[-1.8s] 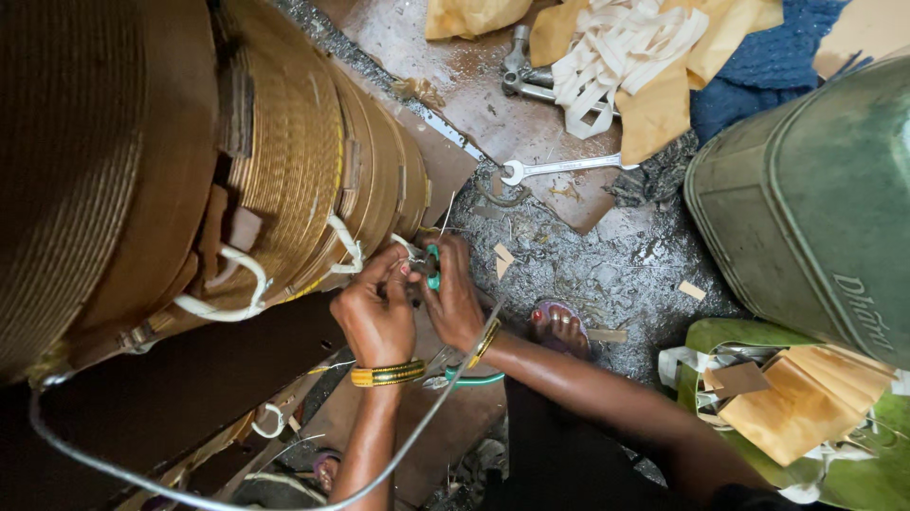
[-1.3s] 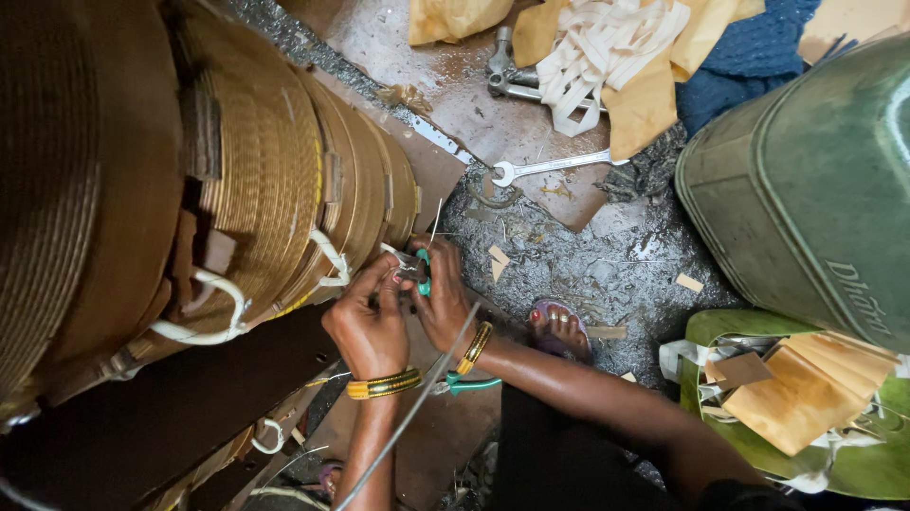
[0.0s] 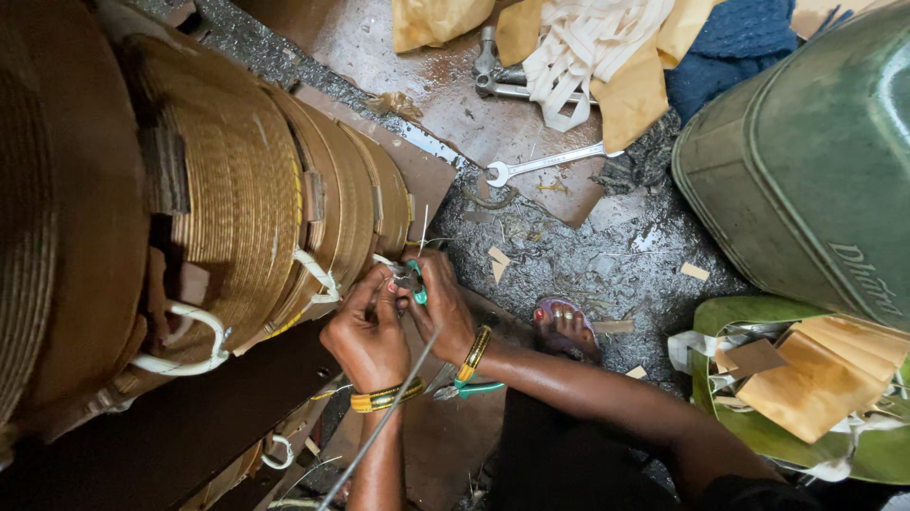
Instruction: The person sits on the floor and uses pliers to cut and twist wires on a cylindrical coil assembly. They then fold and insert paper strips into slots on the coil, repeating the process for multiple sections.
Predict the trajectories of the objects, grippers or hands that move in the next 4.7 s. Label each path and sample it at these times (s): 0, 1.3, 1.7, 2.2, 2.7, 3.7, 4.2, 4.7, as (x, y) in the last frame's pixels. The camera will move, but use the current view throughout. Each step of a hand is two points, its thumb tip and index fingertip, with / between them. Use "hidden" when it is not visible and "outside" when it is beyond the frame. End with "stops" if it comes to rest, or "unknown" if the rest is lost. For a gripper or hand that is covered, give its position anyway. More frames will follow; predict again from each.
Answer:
green-handled cutting pliers: (412, 281) (424, 287) (459, 286) (428, 287) (437, 307) (423, 287) (467, 279) (468, 414)
left hand: (386, 287)/(382, 268) (384, 285)/(377, 267) (392, 287)/(385, 268) (388, 287)/(380, 270) (388, 292)/(377, 269) (389, 293)/(359, 278) (396, 280)/(382, 295) (395, 265)/(385, 263)
right hand: (407, 293)/(409, 257) (404, 302)/(399, 302) (453, 290)/(454, 251) (416, 294)/(429, 278) (433, 332)/(415, 313) (418, 304)/(406, 274) (468, 291)/(483, 280) (584, 153)/(606, 120)

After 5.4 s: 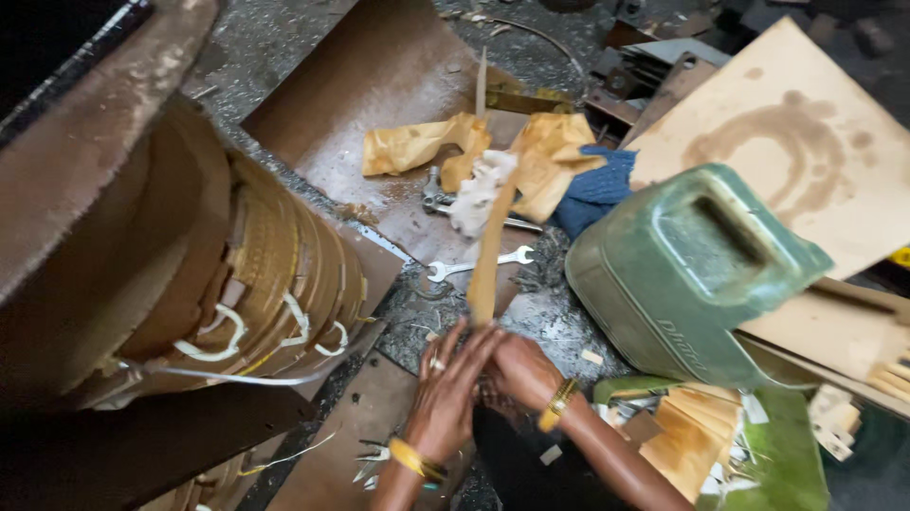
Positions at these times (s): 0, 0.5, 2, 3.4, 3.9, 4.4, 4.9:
tan paper strip: (485, 291) (578, 340) (562, 307) (573, 294) (583, 309) (628, 253) (510, 378)
long crumpled tan paper sheet: (543, 163) (491, 233) (481, 198) (483, 197) (481, 196) (454, 208) (454, 208)
curved tan paper offcut: hidden hidden hidden hidden (508, 328) (538, 314) (514, 324)
left hand: (470, 388)/(493, 336) (500, 333)/(500, 329) (548, 310)/(558, 282) (509, 271)/(506, 266) (490, 252)/(490, 255) (557, 327)/(568, 298) (445, 348)/(435, 315)
right hand: (492, 364)/(484, 344) (641, 313)/(647, 287) (600, 297)/(596, 291) (631, 281)/(647, 272) (652, 283)/(647, 281) (699, 269)/(691, 266) (560, 296)/(553, 290)

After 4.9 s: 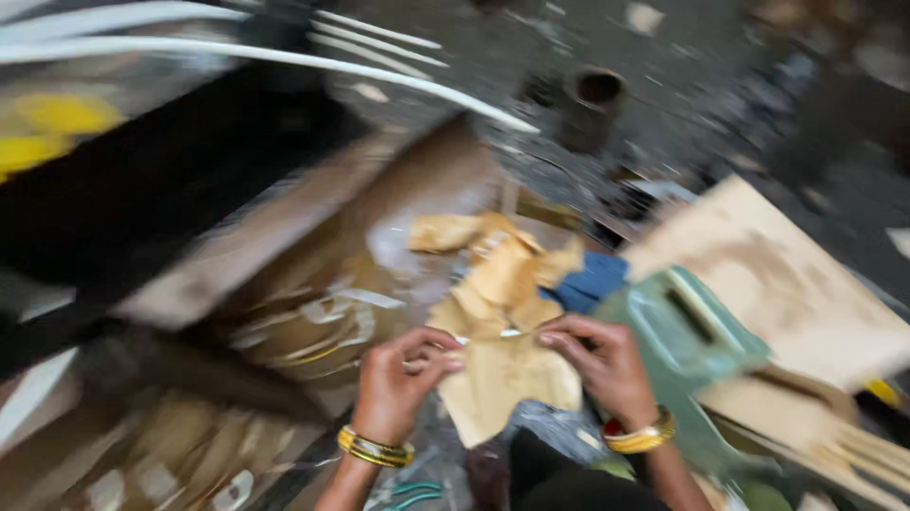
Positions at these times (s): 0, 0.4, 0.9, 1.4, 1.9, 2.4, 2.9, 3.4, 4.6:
tan paper strip: (505, 380) (427, 432) outside outside outside outside outside outside outside
curved tan paper offcut: (514, 373) (498, 358) (480, 341) stops
left hand: (459, 363)/(455, 339) (316, 497)/(292, 463) outside outside outside outside outside outside outside
right hand: (549, 341)/(545, 338) (493, 369)/(480, 337) (459, 477)/(451, 474) (432, 510)/(429, 480) outside (457, 468)/(436, 454) outside/(270, 498) outside outside

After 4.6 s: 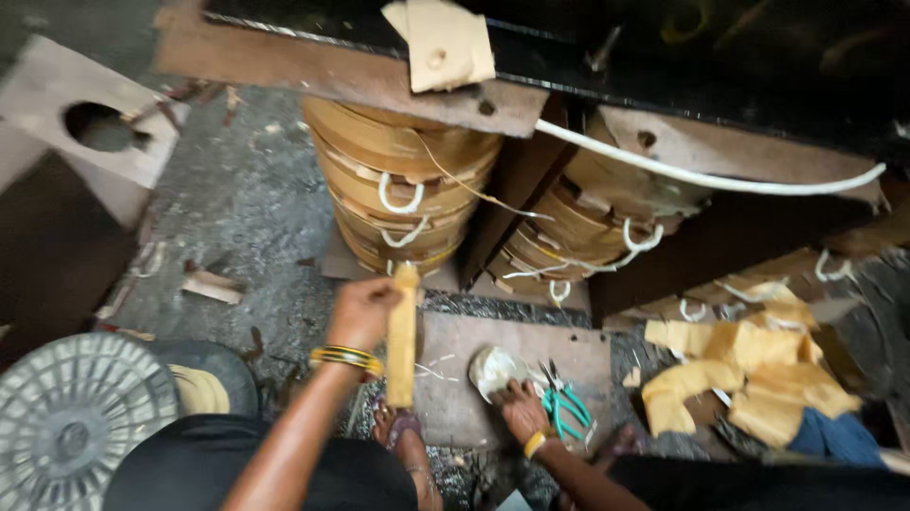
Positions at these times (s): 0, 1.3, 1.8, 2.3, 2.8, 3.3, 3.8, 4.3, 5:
tan paper strip: (402, 341) (440, 334) (423, 250) (428, 279) (437, 270) (434, 233) (425, 229) (435, 236) (384, 206)
left hand: (401, 292)/(404, 287) (440, 298)/(424, 262) (390, 234)/(385, 217) (396, 235)/(394, 224) (406, 232)/(397, 226) (405, 233)/(405, 231) (424, 248)/(420, 240) (426, 229)/(418, 219) (426, 239)/(396, 235)
right hand: (502, 407)/(489, 392) (457, 307)/(457, 287) (428, 242)/(415, 232) (420, 248)/(408, 251) (415, 252)/(407, 237) (434, 243)/(426, 238) (434, 236)/(431, 236) (451, 256)/(457, 254) (426, 240)/(411, 230)

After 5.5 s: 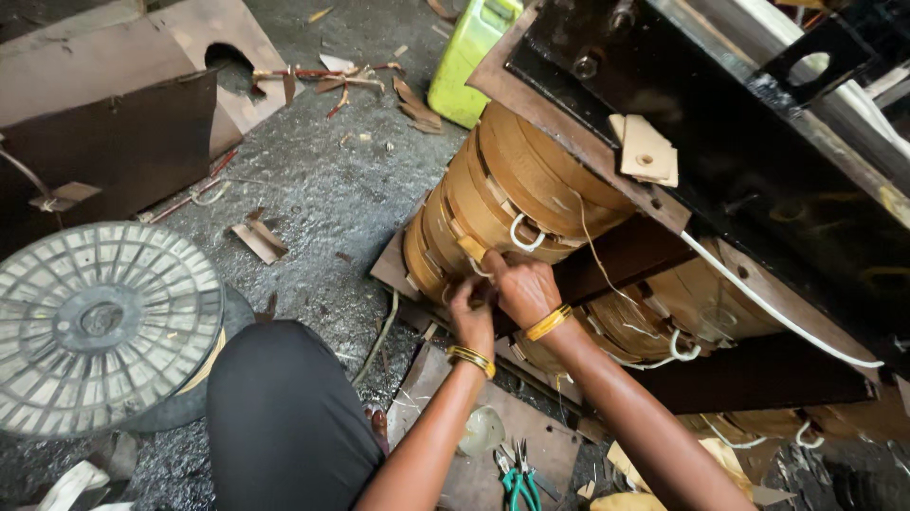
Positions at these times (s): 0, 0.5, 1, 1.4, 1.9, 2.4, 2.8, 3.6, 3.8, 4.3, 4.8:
tan paper strip: (475, 251) (482, 300) (469, 249) (474, 245) (482, 278) (467, 280) (477, 254) (466, 272) (471, 275) (471, 285) (485, 261)
left hand: (494, 287)/(491, 272) (485, 284)/(492, 282) (483, 272)/(483, 266) (484, 263)/(485, 255) (481, 286)/(478, 282) (470, 280)/(479, 265) (479, 260)/(486, 254) (478, 271)/(483, 259) (480, 272)/(477, 265) (474, 264)/(480, 269) (482, 258)/(483, 259)
right hand: (504, 281)/(492, 261) (515, 286)/(498, 275) (506, 272)/(505, 255) (501, 291)/(498, 272) (498, 286)/(496, 271) (501, 284)/(498, 275) (497, 283)/(502, 268) (480, 268)/(481, 272) (486, 279)/(490, 280) (493, 285)/(492, 279) (490, 279)/(500, 272)

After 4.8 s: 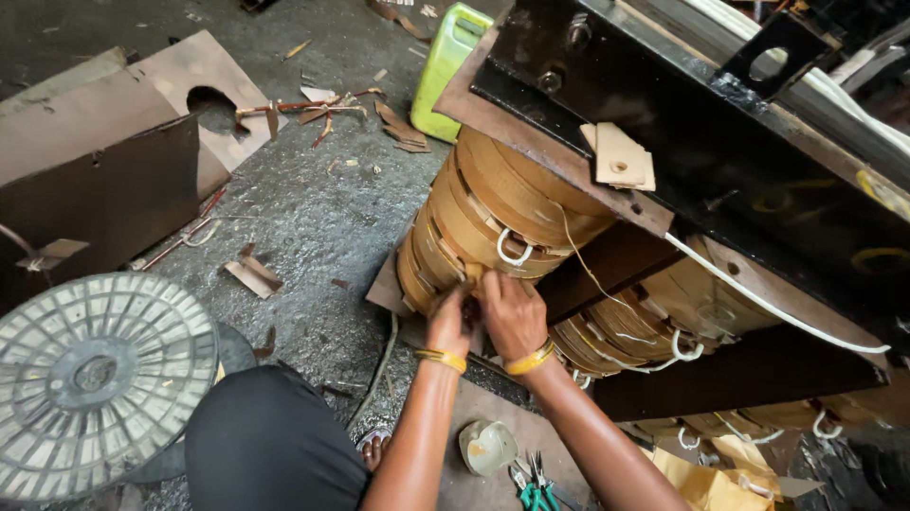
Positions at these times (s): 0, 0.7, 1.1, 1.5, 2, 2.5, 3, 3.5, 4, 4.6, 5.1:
tan paper strip: (473, 275) (466, 280) (467, 278) (477, 303) (476, 303) (480, 300) (467, 296) (465, 293) (474, 285) (470, 287) (462, 296)
left hand: (471, 272)/(472, 273) (454, 294)/(471, 276) (462, 286)/(471, 277) (470, 298)/(470, 293) (464, 302)/(463, 299) (465, 298)/(472, 298) (463, 286)/(469, 284) (462, 286)/(475, 279) (472, 283)/(470, 278) (463, 290)/(467, 280) (455, 299)/(464, 289)
right hand: (479, 293)/(489, 285) (461, 301)/(460, 290) (462, 299)/(459, 278) (489, 434)/(493, 409) (489, 479)/(478, 462) (492, 464)/(490, 437) (474, 320)/(462, 297) (474, 298)/(465, 282) (488, 296)/(476, 272) (476, 309)/(472, 295) (473, 314)/(474, 301)

